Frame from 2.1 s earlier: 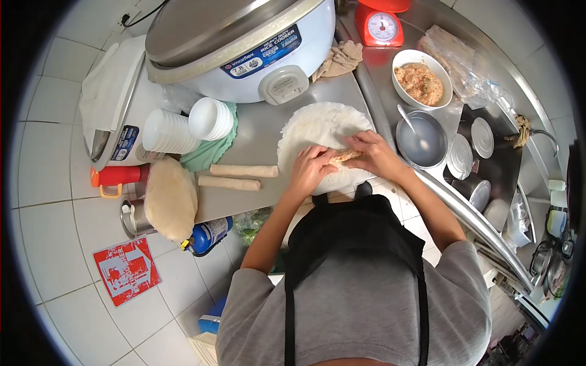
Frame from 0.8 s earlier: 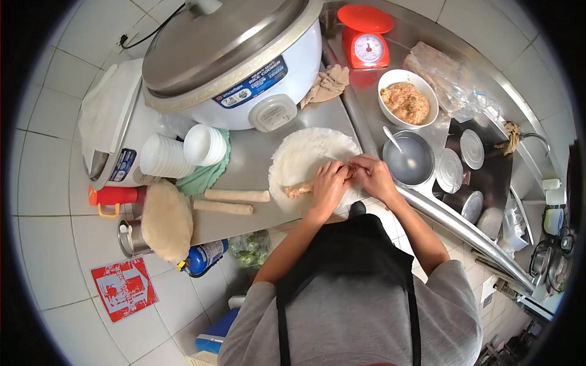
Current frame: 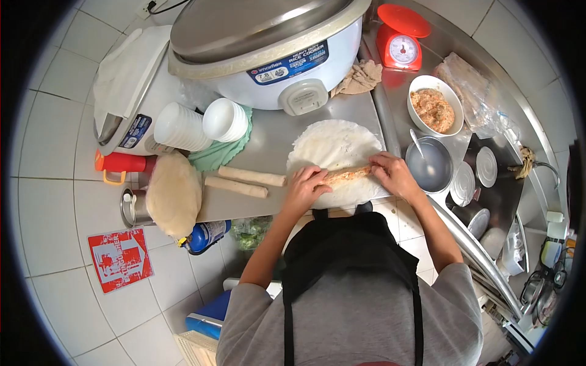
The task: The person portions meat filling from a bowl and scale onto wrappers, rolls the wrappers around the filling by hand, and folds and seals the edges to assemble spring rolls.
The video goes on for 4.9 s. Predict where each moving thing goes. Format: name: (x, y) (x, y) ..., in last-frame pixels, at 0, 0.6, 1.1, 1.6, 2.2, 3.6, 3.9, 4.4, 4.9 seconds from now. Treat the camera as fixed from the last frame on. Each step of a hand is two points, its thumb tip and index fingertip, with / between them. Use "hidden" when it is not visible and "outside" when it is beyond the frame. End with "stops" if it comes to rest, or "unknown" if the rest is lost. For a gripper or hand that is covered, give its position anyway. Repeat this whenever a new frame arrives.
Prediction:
left hand: (328, 187)/(324, 172) (315, 190)/(311, 173) (323, 197)/(318, 173) (311, 191)/(309, 175) (307, 192)/(304, 174) (343, 151)/(339, 146) (353, 135)/(351, 135) stops
right hand: (377, 168)/(372, 160) (371, 177)/(369, 163) (333, 190)/(323, 171) (363, 181)/(359, 167) (366, 194)/(362, 182) (355, 174)/(353, 162) (348, 175)/(346, 162) (360, 179)/(357, 167) (356, 178)/(355, 167)

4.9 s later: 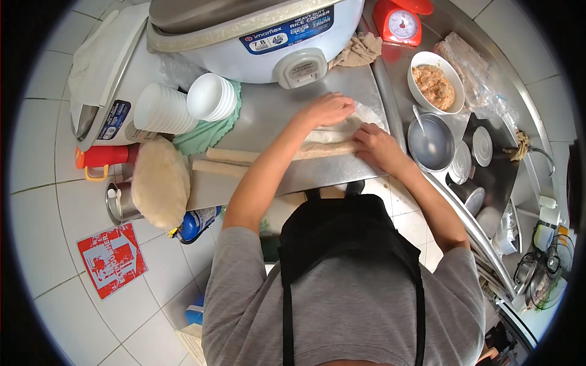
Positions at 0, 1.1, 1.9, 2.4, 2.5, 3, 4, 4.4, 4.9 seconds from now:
left hand: (352, 108)/(351, 110) (351, 107)/(351, 111) (352, 107)/(351, 109) (353, 106)/(352, 108) (353, 107)/(352, 109) (354, 108)/(351, 108) (354, 109)/(352, 108) (353, 108)/(352, 108) (345, 135)/(349, 129)
right hand: (359, 155)/(357, 144) (326, 159)/(324, 149) (360, 158)/(360, 147) (342, 160)/(341, 151) (338, 160)/(337, 151) (319, 162)/(315, 152) (356, 157)/(354, 146) (369, 158)/(367, 146) (365, 141)/(364, 136)

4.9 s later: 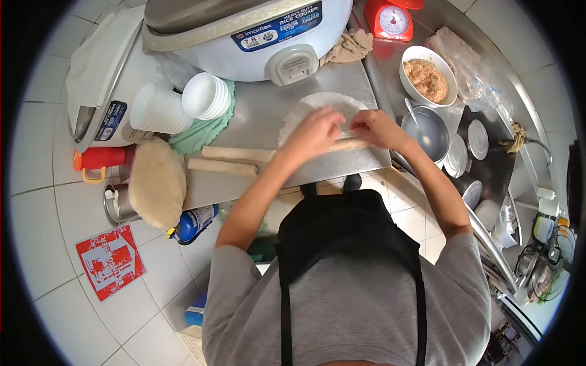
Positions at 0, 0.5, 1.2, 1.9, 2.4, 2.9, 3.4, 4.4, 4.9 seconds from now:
left hand: (337, 129)/(342, 123) (356, 154)/(351, 143) (354, 157)/(350, 144) (330, 159)/(327, 145) (310, 164)/(307, 148) (298, 162)/(295, 143) (297, 163)/(295, 148) (316, 144)/(318, 136) (319, 137)/(321, 130)
right hand: (358, 134)/(357, 130) (353, 109)/(350, 108) (372, 154)/(369, 142) (346, 155)/(346, 146) (333, 156)/(331, 147) (310, 161)/(307, 147) (344, 156)/(347, 143) (352, 140)/(346, 129) (345, 147)/(341, 138)

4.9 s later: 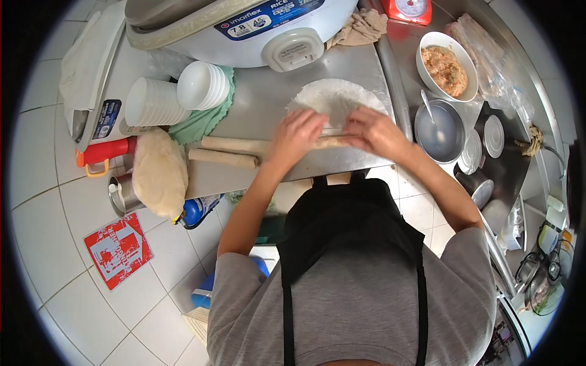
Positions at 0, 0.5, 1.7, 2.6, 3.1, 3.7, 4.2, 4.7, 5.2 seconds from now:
round white spring roll wrapper: (337, 122) (338, 121) (336, 113) (334, 105) (329, 105) (328, 106) (327, 105) (325, 107) (335, 105)
left hand: (323, 130)/(325, 122) (326, 127)/(326, 123) (332, 137)/(335, 117) (333, 123)/(336, 104) stops
right hand: (351, 142)/(347, 132) (348, 152)/(344, 141) (349, 132)/(341, 122) (430, 149)/(436, 144) (374, 103)/(353, 87) (398, 100)/(395, 84) (388, 106)/(382, 100) (312, 102)/(292, 98) (360, 121)/(354, 106)

